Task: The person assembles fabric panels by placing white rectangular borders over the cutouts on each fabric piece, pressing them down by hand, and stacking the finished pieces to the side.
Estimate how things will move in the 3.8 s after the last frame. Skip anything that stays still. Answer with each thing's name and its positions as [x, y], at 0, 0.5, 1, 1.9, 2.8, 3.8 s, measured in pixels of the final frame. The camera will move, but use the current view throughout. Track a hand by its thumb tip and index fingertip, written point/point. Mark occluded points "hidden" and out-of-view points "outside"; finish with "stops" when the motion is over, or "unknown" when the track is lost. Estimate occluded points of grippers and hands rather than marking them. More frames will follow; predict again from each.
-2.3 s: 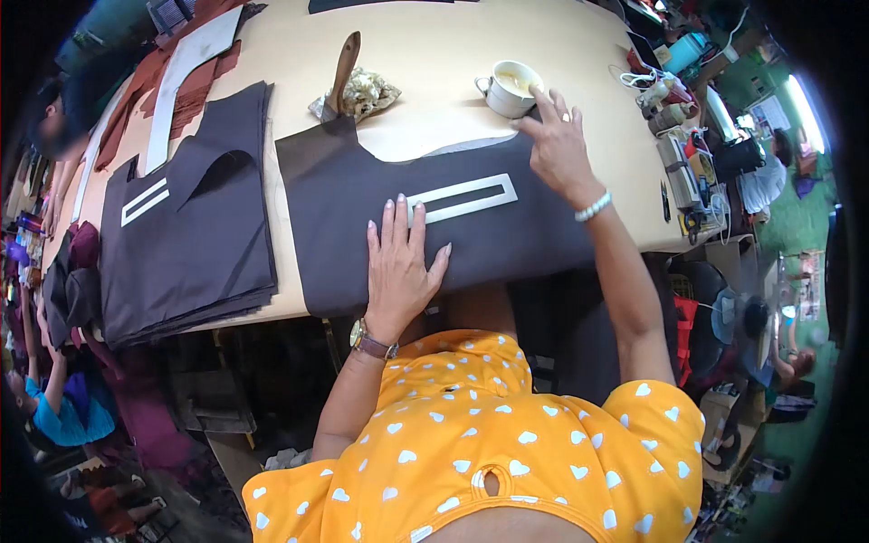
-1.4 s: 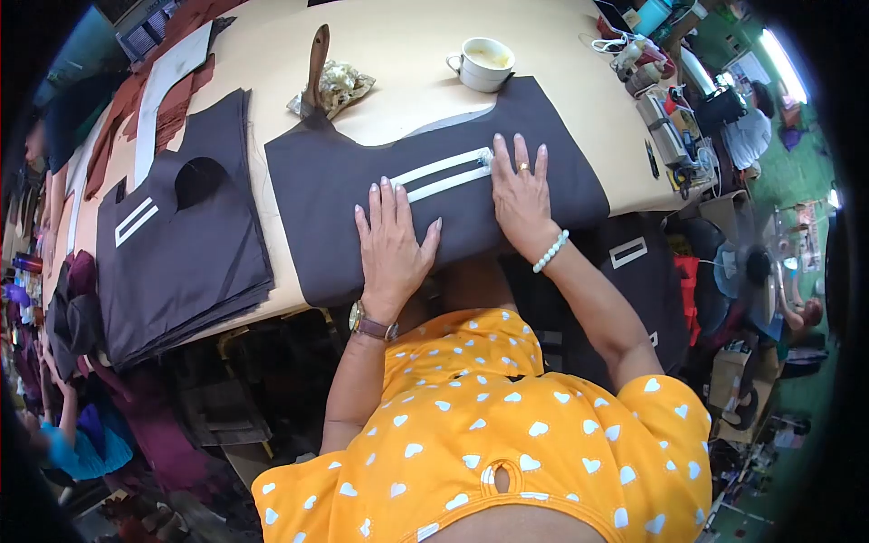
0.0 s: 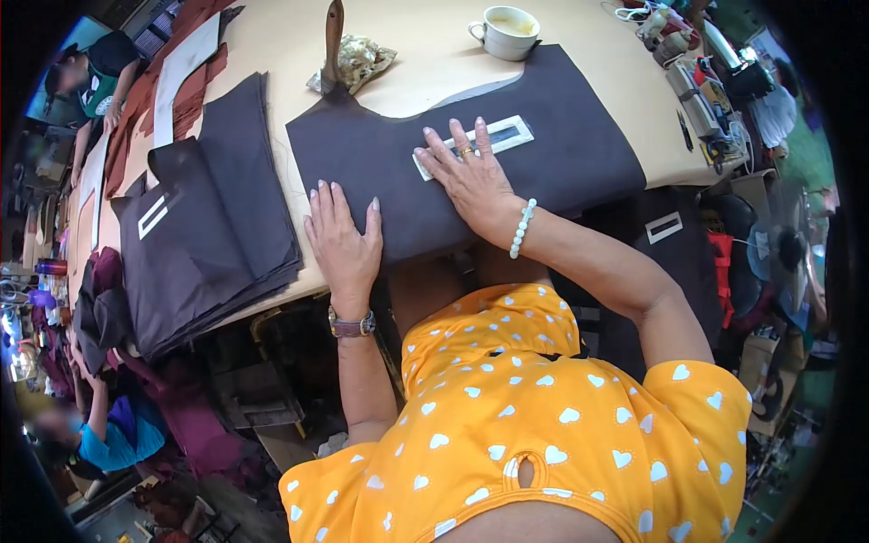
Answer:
dark fabric panel with white rectangular border: [468, 170] [480, 166] [487, 159] [576, 221] [680, 326] [686, 290]
left hand: [371, 206]/[332, 185] [355, 193]/[314, 186] [339, 165]/[296, 166] [372, 221]/[378, 167] [618, 318]/[641, 283] [600, 273]/[596, 219]
right hand: [448, 182]/[420, 148] [486, 173]/[441, 166] [573, 92]/[592, 75] [657, 152]/[678, 124] [733, 297]/[746, 287] [718, 189]/[742, 189]

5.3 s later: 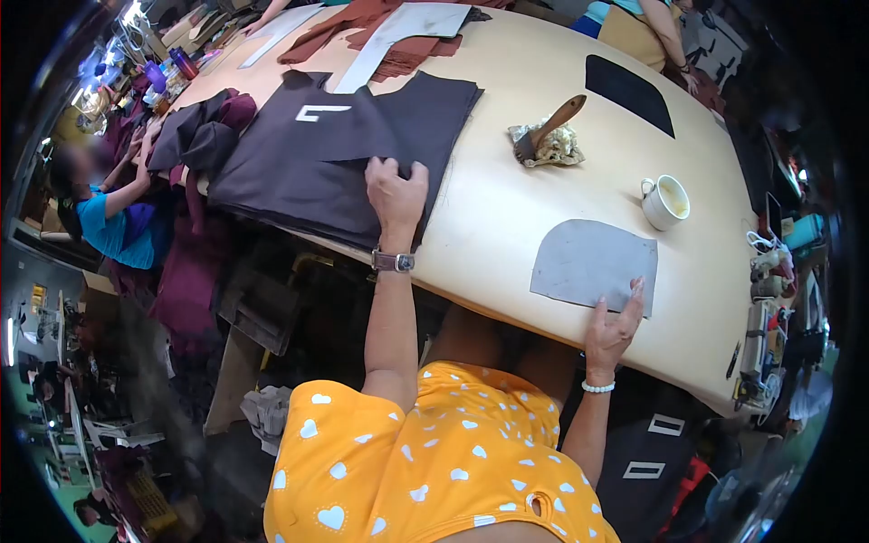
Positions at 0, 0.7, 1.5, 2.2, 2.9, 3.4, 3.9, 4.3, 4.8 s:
dark fabric panel with white rectangular border: [323, 147] [447, 252] [563, 295] [589, 296] [594, 292] stops
left hand: [415, 167]/[402, 174] [557, 355]/[557, 338] [591, 236]/[582, 226] [517, 213]/[500, 201] [519, 191]/[511, 188] [562, 225]/[567, 197] [572, 302]/[577, 248] unknown
right hand: [605, 302]/[640, 279] [600, 261]/[631, 225] [685, 285]/[709, 258] [699, 289]/[721, 269] [696, 284]/[720, 267] [704, 279]/[731, 267] [651, 201]/[672, 203] [683, 227]/[677, 212] [647, 322]/[638, 284]

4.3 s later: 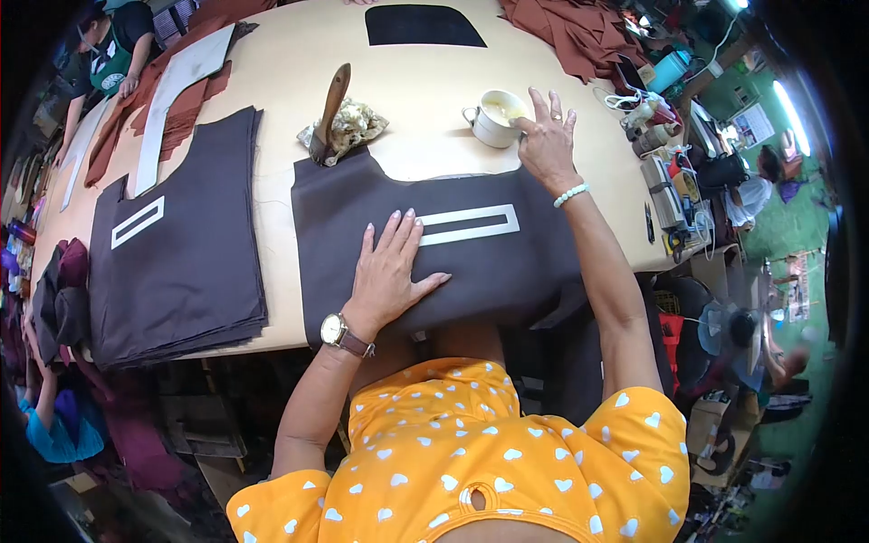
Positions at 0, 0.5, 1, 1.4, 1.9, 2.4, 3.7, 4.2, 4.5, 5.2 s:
dark fabric panel with white rectangular border: [458, 242] [460, 244] [456, 245] [455, 245] [453, 246] [456, 245] [500, 268] [593, 474] [618, 442] [598, 416]
right hand: [529, 134]/[514, 121] [536, 245]/[506, 215] [505, 253]/[509, 218] [521, 238]/[509, 202] [481, 247]/[470, 209] [430, 252]/[413, 217] [623, 245]/[652, 225] [665, 470]/[684, 459] [689, 413]/[705, 401] [666, 362]/[680, 353]

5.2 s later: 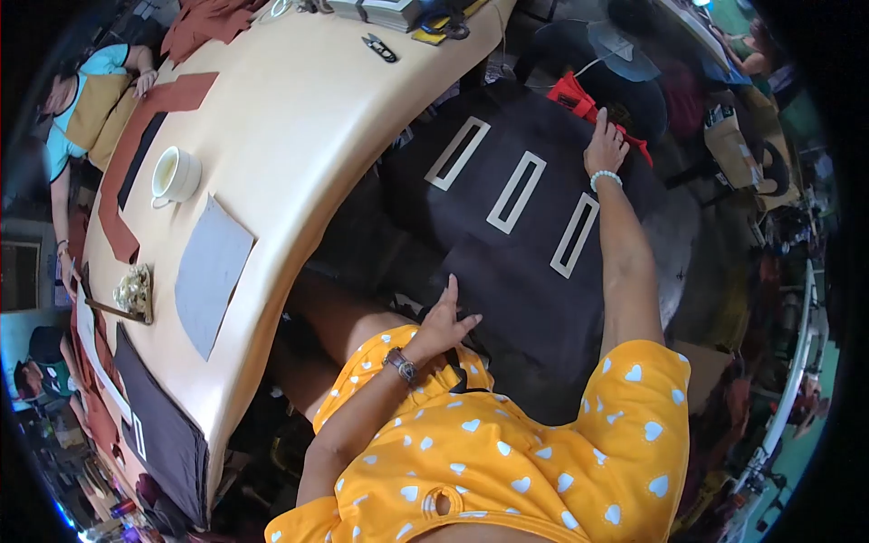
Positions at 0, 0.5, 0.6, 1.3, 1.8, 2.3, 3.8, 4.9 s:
dark fabric panel with white rectangular border: [160, 432] [160, 432] [160, 432] [160, 439] [158, 439] [160, 438] [222, 287] hidden
left hand: [480, 318]/[449, 274] [285, 328]/[236, 305] [214, 362]/[182, 353] [161, 397]/[159, 399] [161, 398]/[160, 399] [155, 407]/[155, 406] [206, 336]/[184, 323] unknown
right hand: [598, 135]/[605, 111] [333, 142]/[329, 92] [260, 197]/[241, 153] [229, 252]/[205, 221] [224, 253]/[204, 221] [228, 251]/[205, 220] [251, 150]/[232, 115] [180, 177]/[173, 179]

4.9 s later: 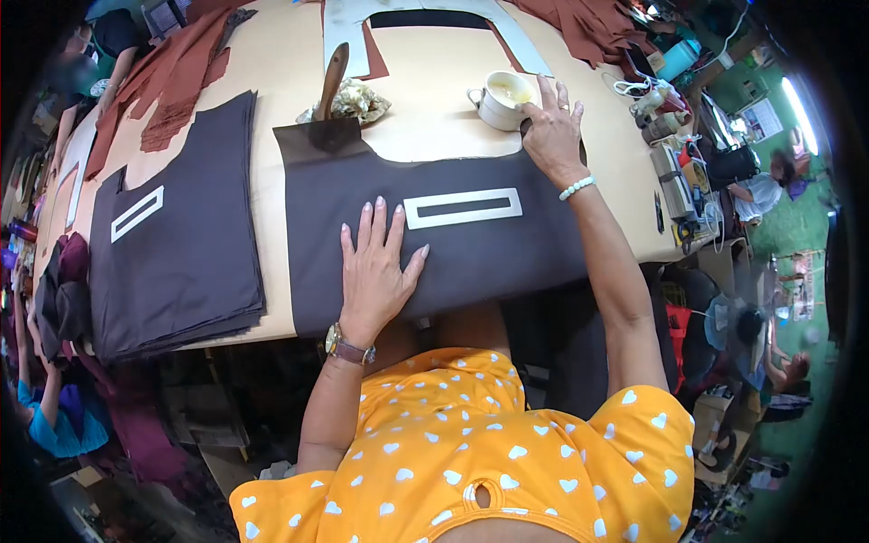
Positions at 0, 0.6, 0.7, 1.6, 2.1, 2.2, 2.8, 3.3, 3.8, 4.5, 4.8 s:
dark fabric panel with white rectangular border: hidden [456, 227] [456, 227] [455, 227] [454, 226] [454, 230] [456, 227] [458, 227] [473, 234] [609, 449] [615, 358]
right hand: [537, 124]/[522, 109] [528, 231]/[507, 197] [526, 223]/[517, 189] [522, 227]/[507, 188] [460, 234]/[447, 195] [444, 235]/[432, 195] [437, 245]/[401, 219] [580, 190]/[603, 175] [595, 175]/[616, 152] [684, 428]/[698, 411] [683, 335]/[698, 324]

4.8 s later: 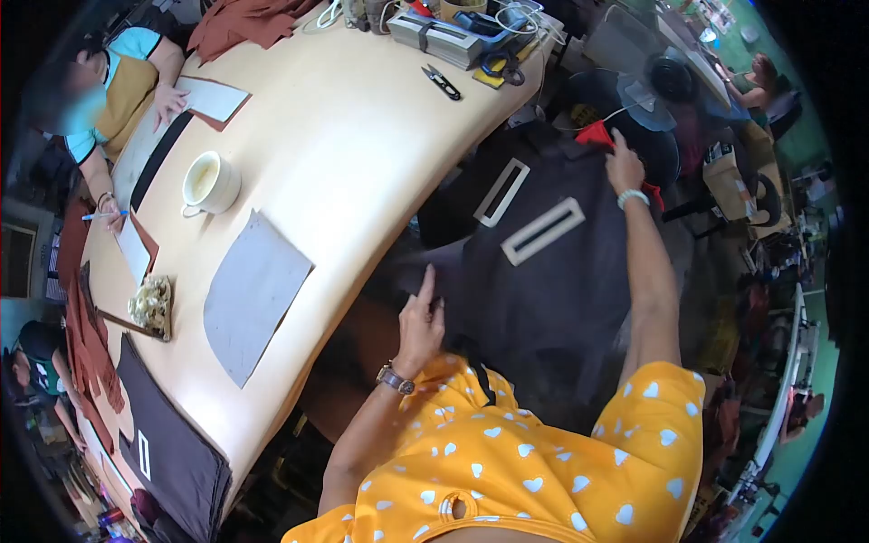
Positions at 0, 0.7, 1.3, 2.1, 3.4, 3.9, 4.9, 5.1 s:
dark fabric panel with white rectangular border: [547, 250] [514, 211] [523, 188] stops
dark fabric panel with white rectangular border: [167, 448] [167, 448] [167, 448] [166, 462] [166, 462] [167, 459] [164, 454] [188, 434]
left hand: [437, 304]/[428, 267] [418, 269]/[395, 248] [323, 345]/[305, 315] [167, 407]/[163, 409] [155, 408]/[143, 414] [153, 394]/[152, 404] [143, 415]/[147, 406] [184, 381]/[187, 374]
right hand: [609, 156]/[615, 130] [539, 108]/[541, 95] [421, 123]/[462, 74] [306, 224]/[303, 180] [306, 225]/[304, 185] [306, 225]/[301, 188] [307, 225]/[303, 189] [289, 241]/[281, 203]

